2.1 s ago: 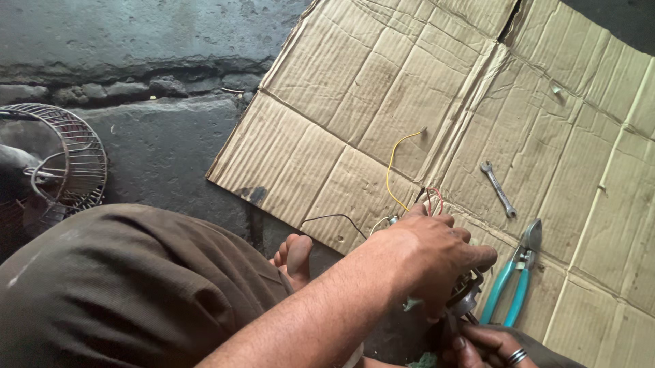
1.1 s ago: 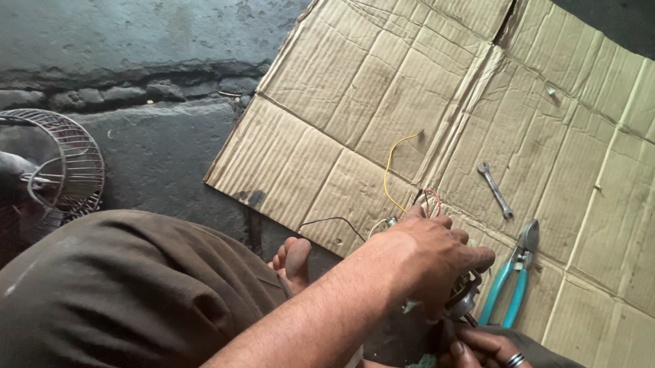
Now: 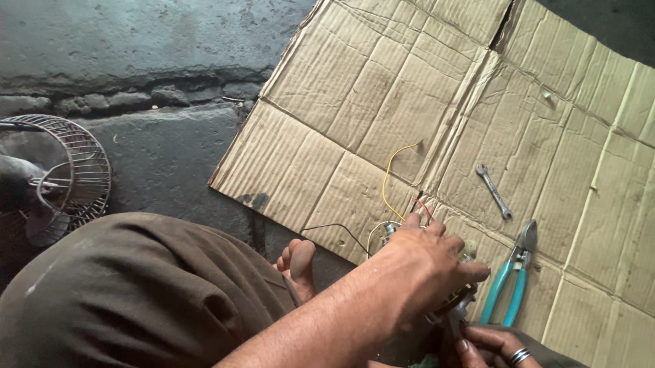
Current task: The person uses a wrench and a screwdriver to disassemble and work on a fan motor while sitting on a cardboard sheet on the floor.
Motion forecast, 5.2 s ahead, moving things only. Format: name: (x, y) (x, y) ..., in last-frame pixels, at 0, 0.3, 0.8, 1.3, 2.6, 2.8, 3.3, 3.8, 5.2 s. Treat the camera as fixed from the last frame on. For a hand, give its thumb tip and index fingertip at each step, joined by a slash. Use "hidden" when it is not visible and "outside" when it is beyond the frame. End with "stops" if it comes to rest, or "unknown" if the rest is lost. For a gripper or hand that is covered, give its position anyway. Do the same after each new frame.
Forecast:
fan motor with wires: (442, 282) (455, 274) (461, 285) (466, 284) (468, 284) (467, 287) (455, 295) (456, 294) hidden
flat dark metal tool: (456, 327) (456, 334) (455, 328) (455, 329) (458, 329) (464, 330) (527, 335) (539, 336) hidden
left hand: (410, 328)/(478, 275) (442, 284)/(480, 253) (430, 288)/(481, 261) (447, 321)/(470, 258) (454, 313)/(484, 252) (451, 323)/(489, 255) (420, 317)/(483, 262) (422, 316)/(485, 263) unknown
right hand: (465, 343)/(470, 334) (461, 347)/(468, 330) (451, 331)/(464, 315) (456, 338)/(465, 327) (460, 339)/(468, 326) (469, 343)/(477, 327) (504, 328)/(503, 303) (497, 326)/(499, 306) unknown

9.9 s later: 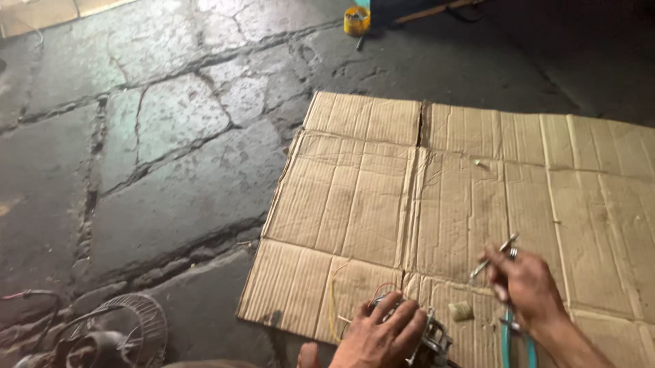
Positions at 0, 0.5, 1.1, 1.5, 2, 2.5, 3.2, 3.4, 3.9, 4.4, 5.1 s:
fan motor with wires: (424, 339) (415, 342) (418, 345) (417, 332) (419, 335) (417, 336) (421, 335) (411, 330) (419, 331) stops
small silver wrench: (493, 258) (449, 295) (447, 295) (439, 286) (442, 280) (437, 283) (434, 276) (414, 278) (446, 280) (439, 276) (438, 281)
left hand: (407, 342)/(422, 310) (401, 342)/(411, 306) (402, 340)/(415, 302) (396, 343)/(413, 301) (399, 338)/(413, 299) (399, 338)/(413, 299) (398, 337)/(411, 298) (393, 340)/(409, 295) (394, 338)/(413, 300) (401, 344)/(412, 300) (398, 350)/(410, 302)
right hand: (491, 250)/(480, 265) (455, 286)/(441, 299) (452, 287)/(441, 300) (438, 283)/(433, 295) (445, 270)/(433, 288) (434, 278)/(427, 296) (428, 271)/(426, 291) (414, 282)/(421, 290) (452, 269)/(443, 281) (442, 269)/(434, 283) (440, 273)/(433, 285)

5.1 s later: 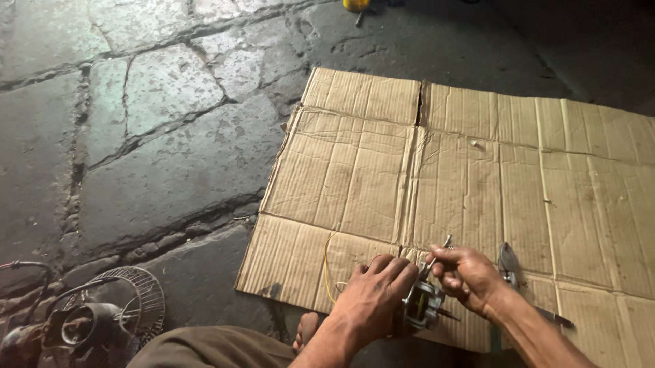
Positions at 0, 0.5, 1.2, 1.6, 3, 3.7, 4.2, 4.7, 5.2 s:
fan motor with wires: (419, 303) (405, 292) (419, 299) (419, 299) (417, 299) (418, 302) (418, 311) (409, 333) (415, 334)
small silver wrench: (436, 256) (416, 239) (430, 244) (434, 247) (441, 257) (426, 264) (440, 261) (456, 299) (509, 337)
left hand: (399, 319)/(411, 274) (397, 315)/(411, 274) (399, 312)/(411, 272) (395, 317)/(410, 276) (398, 309)/(414, 266) (411, 315)/(413, 264) (400, 319)/(417, 277) (377, 338)/(397, 308) (400, 367)/(400, 305)
right hand: (438, 248)/(431, 260) (414, 242)/(417, 253) (426, 246)/(428, 258) (470, 204)/(433, 214) (450, 252)/(439, 237) (436, 252)/(430, 252) (442, 243)/(435, 240) (461, 286)/(452, 280) (499, 340)/(481, 320)

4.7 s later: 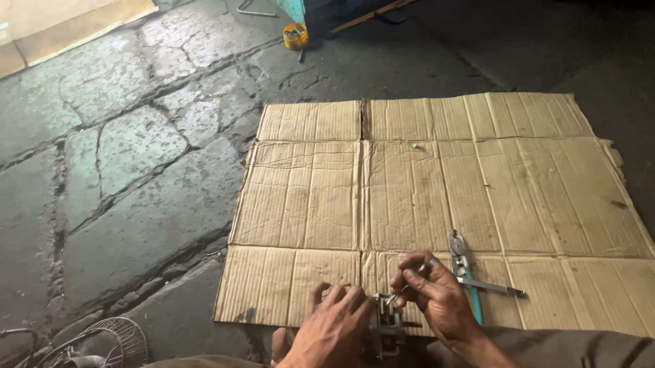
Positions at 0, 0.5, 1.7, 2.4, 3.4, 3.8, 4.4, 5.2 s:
fan motor with wires: (382, 326) (382, 324) (369, 295) stops
small silver wrench: (409, 283) (461, 307) (398, 326) (397, 336) (387, 349) (390, 342) (391, 341) (384, 331)
left hand: (354, 337)/(368, 305) (372, 357)/(366, 301) (362, 323)/(354, 261) (360, 318)/(363, 261) (368, 318)/(354, 267) (365, 315)/(352, 266) (375, 319)/(356, 269) (364, 309)/(355, 270)
right hand: (411, 271)/(404, 267) (452, 312)/(436, 298) (402, 332)/(401, 323) (401, 337)/(393, 352) (390, 343)/(383, 361) (389, 332)/(379, 352) (389, 348)/(387, 339) (383, 348)/(397, 345)

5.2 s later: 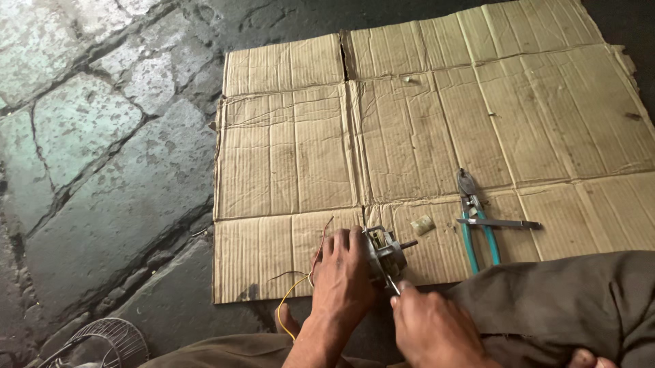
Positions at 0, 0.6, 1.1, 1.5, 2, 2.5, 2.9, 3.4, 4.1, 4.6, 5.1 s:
fan motor with wires: (378, 254) (382, 253) (384, 253) (384, 252) (379, 253) (384, 255) (384, 257) (384, 254) (382, 254) (388, 254) (393, 256)
small silver wrench: (397, 290) (402, 297) (408, 300) (408, 298) (399, 292) (401, 287) (395, 258) (396, 254) (396, 251) (428, 261) (420, 269)
right hand: (398, 308)/(411, 301) (405, 326)/(414, 309) (414, 322)/(422, 305) (415, 320)/(427, 321) (399, 318)/(422, 308) (403, 303)/(425, 292) (397, 283)/(409, 268) (400, 274)/(416, 258) (397, 262)/(415, 274) (430, 256)/(438, 259) (419, 263)/(418, 251)

